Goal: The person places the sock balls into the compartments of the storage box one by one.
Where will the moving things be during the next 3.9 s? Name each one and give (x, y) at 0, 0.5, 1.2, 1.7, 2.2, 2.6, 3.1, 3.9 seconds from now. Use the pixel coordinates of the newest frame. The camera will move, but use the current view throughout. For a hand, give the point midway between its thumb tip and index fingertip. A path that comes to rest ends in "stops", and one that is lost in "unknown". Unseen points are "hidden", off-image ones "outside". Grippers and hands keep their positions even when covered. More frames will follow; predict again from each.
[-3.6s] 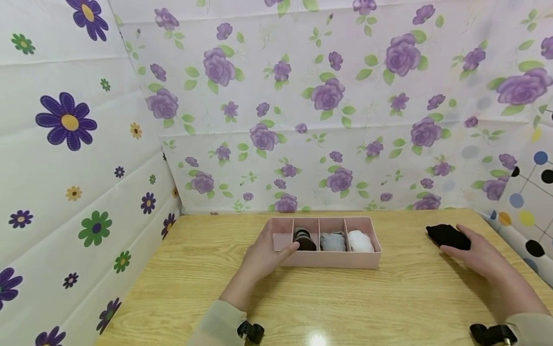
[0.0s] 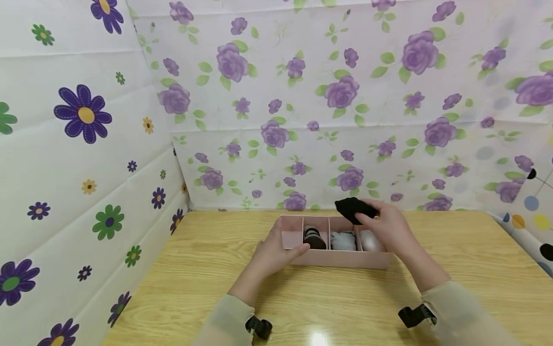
black sock ball: (357, 210) (327, 216) (308, 222) (304, 224) (291, 239) stops
right hand: (351, 206) (323, 212) (304, 218) (300, 217) (305, 215) (324, 216) (342, 221) (362, 228)

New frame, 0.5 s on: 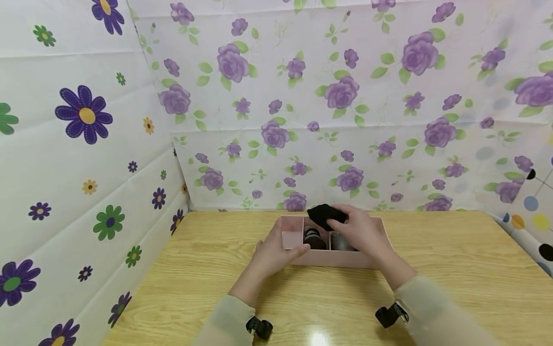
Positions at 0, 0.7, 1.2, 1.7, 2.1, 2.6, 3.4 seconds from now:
black sock ball: (327, 216) (308, 222) (304, 224) (291, 239) stops
right hand: (323, 212) (304, 219) (300, 218) (306, 215) (324, 216) (342, 221) (362, 228)

